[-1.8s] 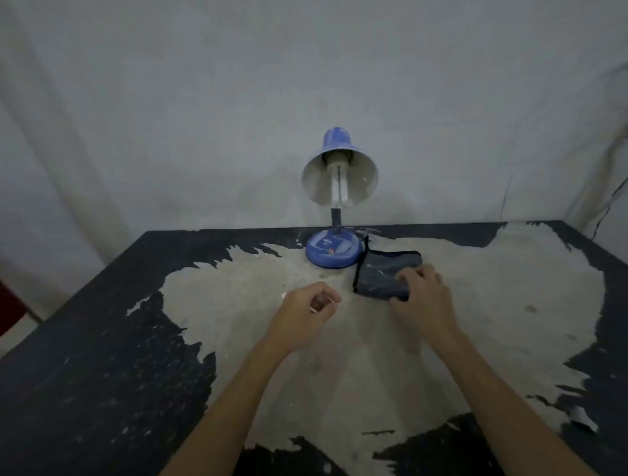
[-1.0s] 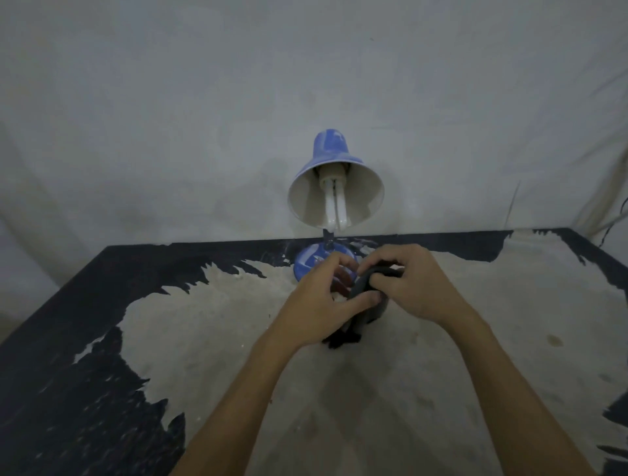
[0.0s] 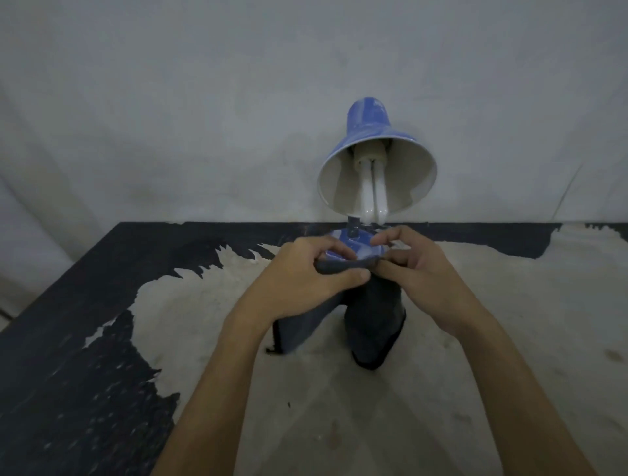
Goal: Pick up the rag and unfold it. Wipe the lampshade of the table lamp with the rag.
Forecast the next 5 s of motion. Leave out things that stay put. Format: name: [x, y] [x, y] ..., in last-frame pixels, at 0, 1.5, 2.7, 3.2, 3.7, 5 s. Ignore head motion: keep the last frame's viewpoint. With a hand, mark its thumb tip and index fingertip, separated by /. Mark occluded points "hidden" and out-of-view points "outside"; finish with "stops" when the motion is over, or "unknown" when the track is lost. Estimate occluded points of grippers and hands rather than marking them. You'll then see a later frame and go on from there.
dark grey rag: [358, 302] [430, 235] [385, 243] [435, 189] [393, 249] [322, 250]
blue table lamp: [371, 186] [371, 186] [370, 184] [368, 184] [364, 184] [305, 161]
left hand: [366, 271]/[356, 261] [305, 193]/[311, 193] [326, 144]/[310, 119] [330, 162]/[330, 135] [311, 169]/[308, 160] [321, 180]/[242, 137]
right hand: [372, 261]/[369, 246] [457, 198]/[467, 171] [417, 202]/[428, 167] [423, 197]/[442, 156] [420, 196]/[418, 168] [323, 233]/[334, 186]

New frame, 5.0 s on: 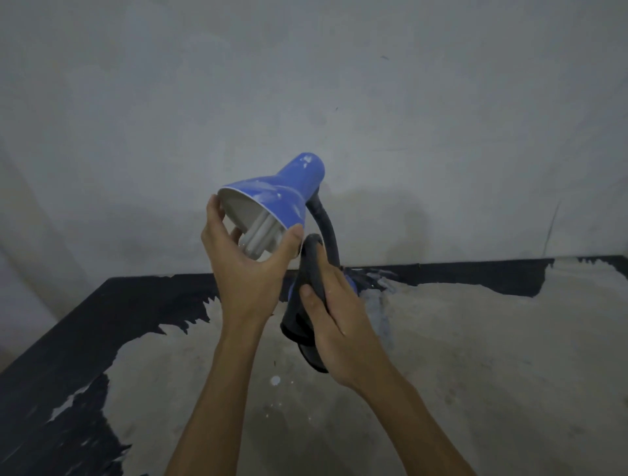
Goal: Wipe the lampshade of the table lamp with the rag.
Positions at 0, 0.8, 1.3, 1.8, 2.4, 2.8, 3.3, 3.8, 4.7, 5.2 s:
dark grey rag: [301, 299] [271, 244] [281, 297] [276, 249] [273, 254] [292, 250] [299, 238] [310, 231] [304, 218] [286, 228]
blue table lamp: [285, 211] [267, 207] [266, 214] [261, 206] [264, 207] [270, 214] [269, 216] [273, 216] [262, 214] [254, 214]
left hand: [297, 230]/[221, 193] [264, 236]/[209, 198] [259, 239]/[208, 201] [263, 241]/[211, 202] [257, 236]/[210, 202] [264, 229]/[213, 194] [271, 238]/[217, 199] [274, 244]/[219, 201] [268, 244]/[213, 201] [269, 239]/[209, 200]
right hand: [302, 282]/[312, 234] [248, 249]/[283, 202] [279, 272]/[289, 237] [277, 267]/[278, 209] [277, 272]/[271, 214] [288, 266]/[298, 208] [302, 252]/[301, 197] [316, 245]/[313, 195] [307, 234]/[310, 180] [295, 234]/[284, 193]

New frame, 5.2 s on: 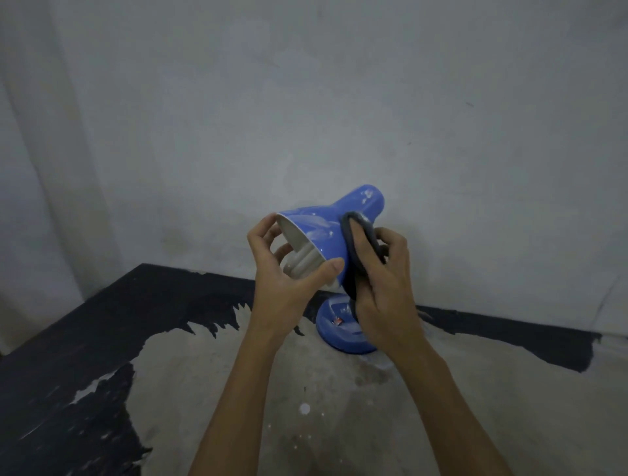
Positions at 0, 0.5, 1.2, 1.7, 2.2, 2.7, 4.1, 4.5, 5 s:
dark grey rag: [351, 253] [373, 240] [373, 243] [355, 221] [340, 253] [331, 231] [345, 307] [357, 286] [346, 299]
left hand: [342, 263]/[285, 213] [339, 260]/[284, 213] [339, 261]/[282, 213] [341, 262]/[285, 214] [339, 269]/[285, 215] [343, 263]/[287, 215] [331, 263]/[284, 213] [309, 236]/[283, 208] [312, 231]/[282, 213]
right hand: [359, 261]/[358, 219] [388, 224]/[380, 181] [385, 213]/[370, 176] [373, 233]/[342, 204] [357, 258]/[324, 219] [336, 231]/[307, 199] [362, 271]/[348, 233] [369, 234]/[361, 197] [353, 247]/[340, 211]

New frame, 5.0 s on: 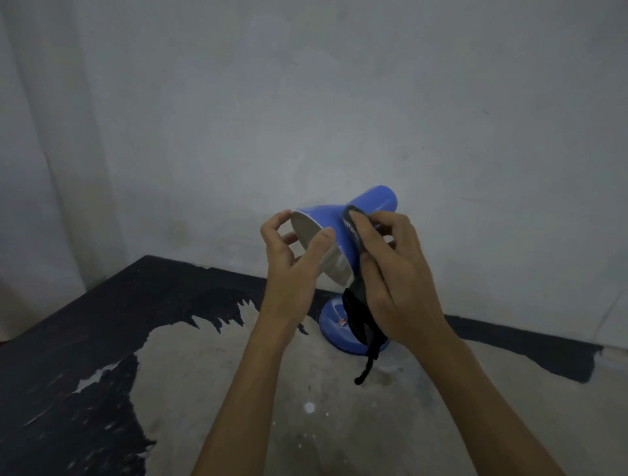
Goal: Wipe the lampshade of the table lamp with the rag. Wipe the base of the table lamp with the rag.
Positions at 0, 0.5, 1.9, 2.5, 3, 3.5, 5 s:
dark grey rag: [359, 299] [386, 276] [411, 404] [462, 413] [491, 429] [472, 397] [445, 339]
blue table lamp: [341, 232] [359, 229] [359, 244] [465, 269] [515, 271] [537, 265] [537, 265]
left hand: [327, 230]/[297, 210] [356, 231]/[310, 212] [344, 307]/[334, 291] [399, 335]/[382, 324] [455, 375]/[445, 350] [445, 348]/[462, 326] [450, 302]/[448, 270]
right hand: [369, 248]/[357, 211] [396, 212]/[394, 176] [390, 342]/[389, 352] [442, 359]/[432, 362] [475, 368]/[452, 359] [473, 348]/[477, 356] [490, 288]/[483, 300]

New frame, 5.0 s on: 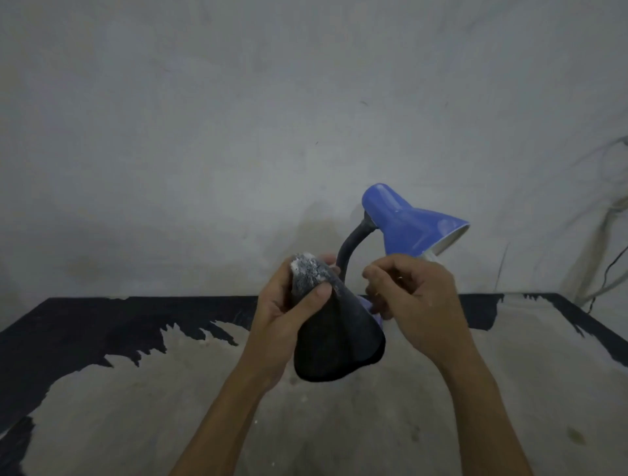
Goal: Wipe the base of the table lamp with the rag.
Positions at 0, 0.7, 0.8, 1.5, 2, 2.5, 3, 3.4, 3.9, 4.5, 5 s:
dark grey rag: [334, 324] [368, 270] [371, 251] [427, 213] [431, 204] [453, 235] [408, 215] [390, 248] [413, 213] [355, 237] [373, 188]
blue table lamp: [404, 234] [410, 233] [410, 233] [426, 237] [422, 238] [413, 242] [413, 241] [415, 242] [413, 247] [404, 236] [409, 239]
left hand: [333, 288]/[330, 258] [354, 254]/[350, 219] [358, 240]/[361, 202] [414, 229]/[433, 205] [415, 211]/[433, 195] [446, 241]/[471, 230] [394, 220]/[411, 204] [415, 197]/[428, 179] [393, 240]/[424, 210] [350, 200]/[384, 172] [389, 219]/[430, 197]
right hand: [373, 267]/[368, 280] [405, 253]/[467, 216] [405, 255]/[467, 217] [403, 255]/[458, 215] [396, 263]/[456, 222] [409, 265]/[446, 225] [398, 270]/[460, 222] [400, 270]/[460, 223] [396, 270]/[451, 222] [399, 270]/[460, 224] [401, 266]/[461, 218]

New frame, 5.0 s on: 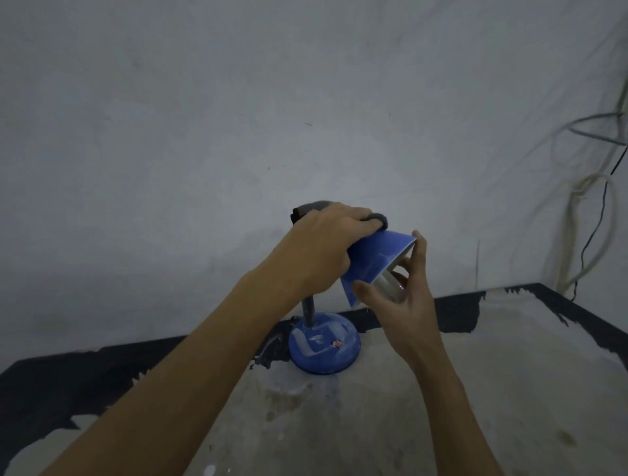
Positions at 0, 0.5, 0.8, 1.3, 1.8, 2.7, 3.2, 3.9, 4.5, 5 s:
dark grey rag: [319, 208] [340, 246] [347, 256] [377, 233] [353, 273] [340, 315] [354, 238] [346, 288] [342, 297] [359, 273]
blue table lamp: [361, 255] [353, 238] [352, 241] [351, 245] [350, 250] [343, 252] [342, 244] [348, 253] [343, 252] [348, 249]
left hand: [338, 237]/[378, 210] [348, 276]/[375, 245] [353, 291]/[374, 267] [369, 255]/[376, 227] [347, 304]/[348, 267] [332, 323]/[328, 289] [339, 269]/[346, 236] [337, 323]/[333, 284] [330, 318]/[324, 286] [343, 306]/[350, 270]
right hand: [353, 285]/[411, 227] [406, 258]/[418, 228] [404, 261]/[415, 228] [390, 264]/[416, 227] [392, 250]/[395, 231] [377, 243]/[393, 224] [369, 252]/[393, 222] [379, 247]/[396, 228] [379, 247]/[396, 222] [379, 248]/[401, 226]

